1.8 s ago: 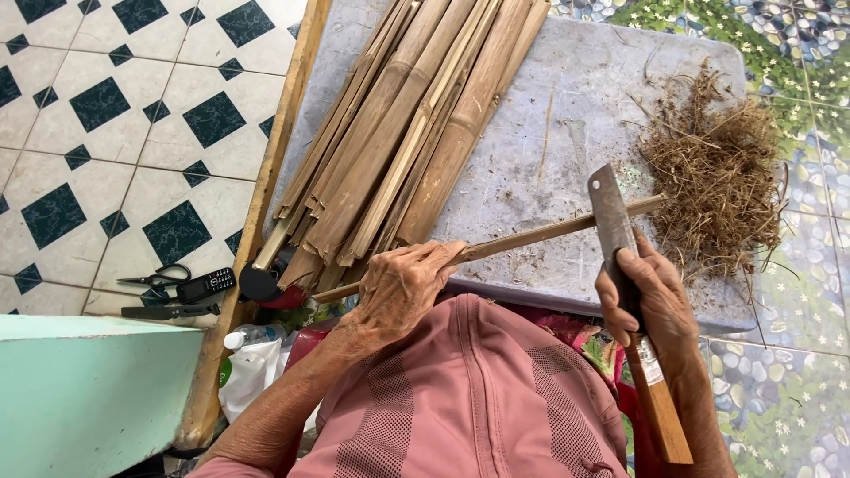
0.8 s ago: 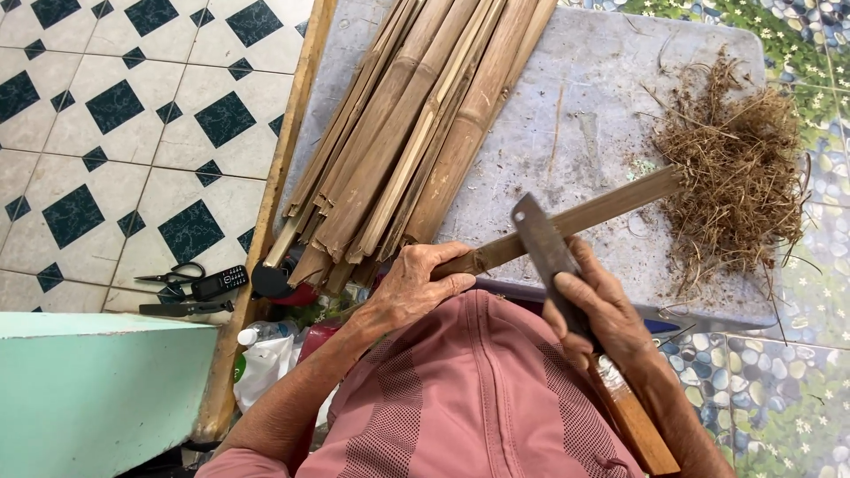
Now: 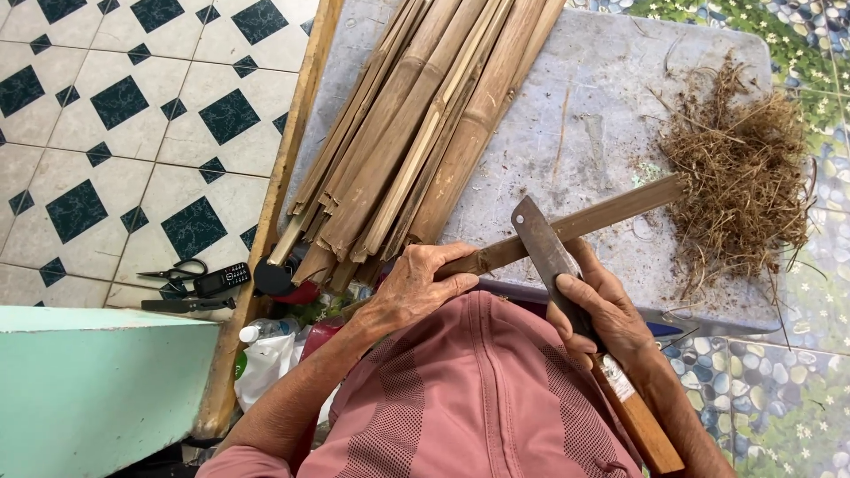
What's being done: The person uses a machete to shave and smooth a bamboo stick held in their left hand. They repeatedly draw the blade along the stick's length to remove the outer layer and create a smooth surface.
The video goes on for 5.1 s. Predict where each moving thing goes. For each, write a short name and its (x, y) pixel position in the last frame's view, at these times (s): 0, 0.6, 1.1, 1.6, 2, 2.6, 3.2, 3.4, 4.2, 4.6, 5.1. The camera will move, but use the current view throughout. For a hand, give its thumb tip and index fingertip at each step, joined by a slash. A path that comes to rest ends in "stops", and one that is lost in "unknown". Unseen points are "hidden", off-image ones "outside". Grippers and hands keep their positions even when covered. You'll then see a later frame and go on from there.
machete with wooden handle: (586, 332) (570, 340) (592, 327) (601, 325) (600, 329) (667, 311) (682, 307) (640, 320) (566, 347) (620, 325) (592, 332)
left hand: (481, 275)/(486, 257) (487, 276)/(488, 257) (477, 273)/(480, 256) (481, 277)/(481, 256) (480, 279)/(481, 255) (470, 281)/(479, 262) (470, 280)/(477, 257) (466, 274)/(474, 262) (473, 283)/(480, 269) stops
right hand: (561, 279)/(559, 224) (539, 291)/(531, 236) (572, 275)/(565, 226) (576, 268)/(572, 213) (575, 277)/(569, 221) (655, 252)/(650, 224) (686, 239)/(706, 186) (632, 254)/(629, 203) (540, 294)/(525, 246) (607, 271)/(600, 215) (577, 278)/(568, 231)

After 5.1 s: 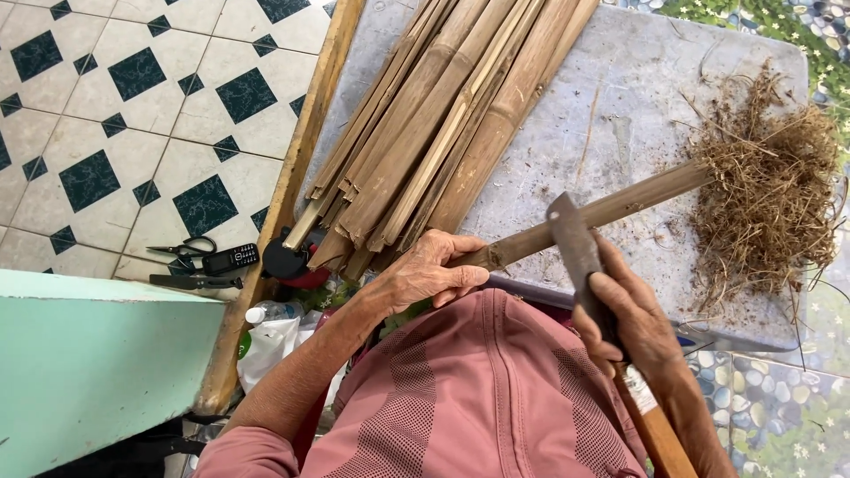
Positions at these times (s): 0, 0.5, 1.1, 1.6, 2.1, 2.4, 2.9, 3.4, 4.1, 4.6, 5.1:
machete with wooden handle: (612, 337) (588, 345) (615, 337) (657, 327) (699, 325) (705, 316) (590, 351) (618, 340) (689, 324) (642, 332) (733, 319)
split bamboo stick: (538, 239) (545, 242) (540, 246) (537, 246) (537, 253) (530, 254) (519, 236) (531, 236) (524, 246) (525, 239) (531, 235)
left hand: (488, 280)/(496, 268) (494, 284)/(500, 271) (487, 287)/(495, 274) (485, 282)/(493, 275) (485, 286)/(493, 285) (490, 287)/(493, 284) (490, 272)/(497, 259) (489, 277)/(496, 264) (487, 277)/(495, 256) (487, 270)/(490, 241) (485, 270)/(489, 232)
right hand: (601, 282)/(595, 232) (570, 292)/(563, 241) (602, 285)/(592, 240) (643, 267)/(634, 219) (697, 258)/(689, 223) (715, 249)/(739, 196) (563, 296)/(552, 241) (598, 284)/(585, 236) (685, 262)/(678, 211) (629, 268)/(619, 226) (755, 250)/(751, 207)

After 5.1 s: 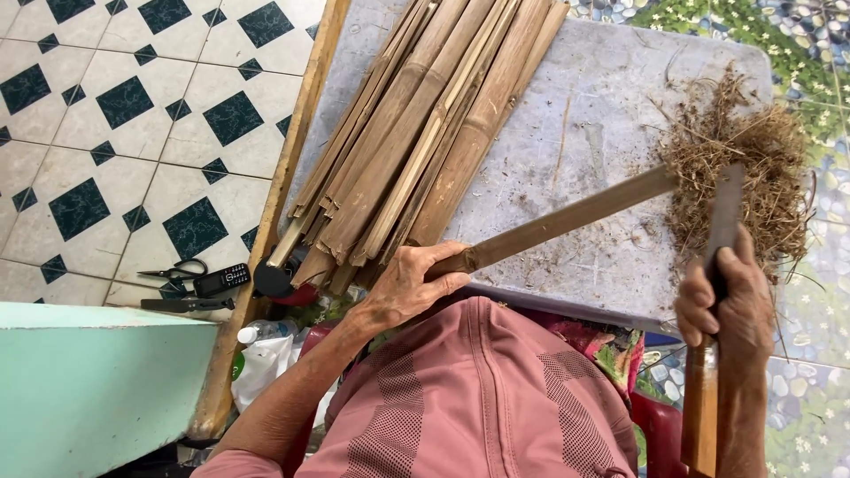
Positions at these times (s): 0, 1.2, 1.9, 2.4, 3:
machete with wooden handle: (711, 316) (658, 311) (591, 319) (534, 334) (626, 301)
left hand: (467, 279)/(470, 242) (466, 286)/(477, 267) (458, 279)/(468, 254) (462, 270)/(471, 244) (465, 275)/(477, 251)
right hand: (725, 247)/(719, 206) (651, 253)/(651, 198) (584, 259)/(581, 211) (511, 288)/(505, 234) (617, 242)/(607, 199)

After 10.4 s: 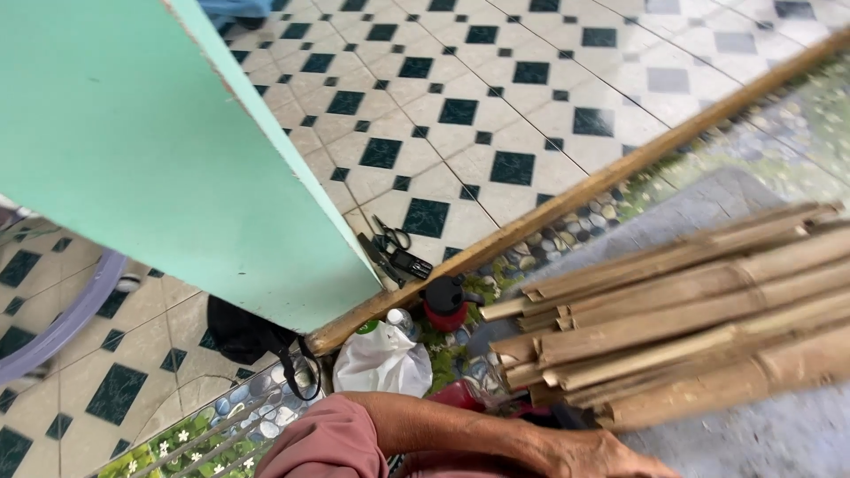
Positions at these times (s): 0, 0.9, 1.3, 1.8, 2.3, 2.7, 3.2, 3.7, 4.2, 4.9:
right hand: (750, 415)/(743, 415) outside outside outside outside outside outside outside outside outside

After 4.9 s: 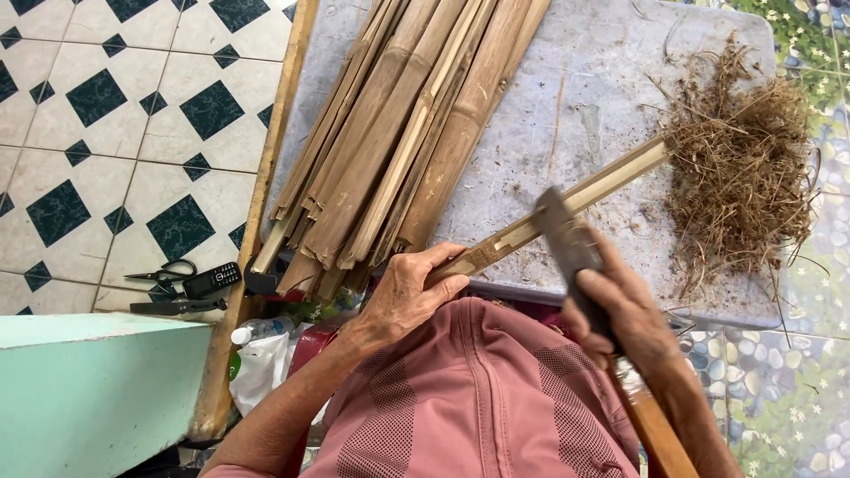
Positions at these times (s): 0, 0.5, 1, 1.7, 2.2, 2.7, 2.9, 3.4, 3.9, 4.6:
machete with wooden handle: (604, 332) (596, 329) (683, 297) (606, 315) (541, 336) (566, 331) (627, 305) (568, 328) (639, 300) (604, 309)
split bamboo stick: (507, 240) (509, 248) (512, 255) (525, 229) (501, 211) (514, 212) (511, 233) (510, 224) (513, 239) (526, 219)
left hand: (467, 281)/(471, 255) (468, 277)/(476, 257) (467, 284)/(475, 249) (455, 281)/(478, 232) (455, 275)/(468, 223) (458, 279)/(474, 229) (459, 285)/(476, 237) (457, 281)/(466, 228) (468, 292)/(475, 241) (466, 275)/(487, 256)
right hand: (587, 278)/(584, 219) (574, 274)/(564, 220) (683, 235)/(691, 187) (586, 262)/(581, 202) (513, 291)/(502, 228) (542, 283)/(532, 223) (607, 251)/(607, 192) (547, 284)/(540, 226) (631, 242)/(640, 183) (593, 257)/(579, 213)

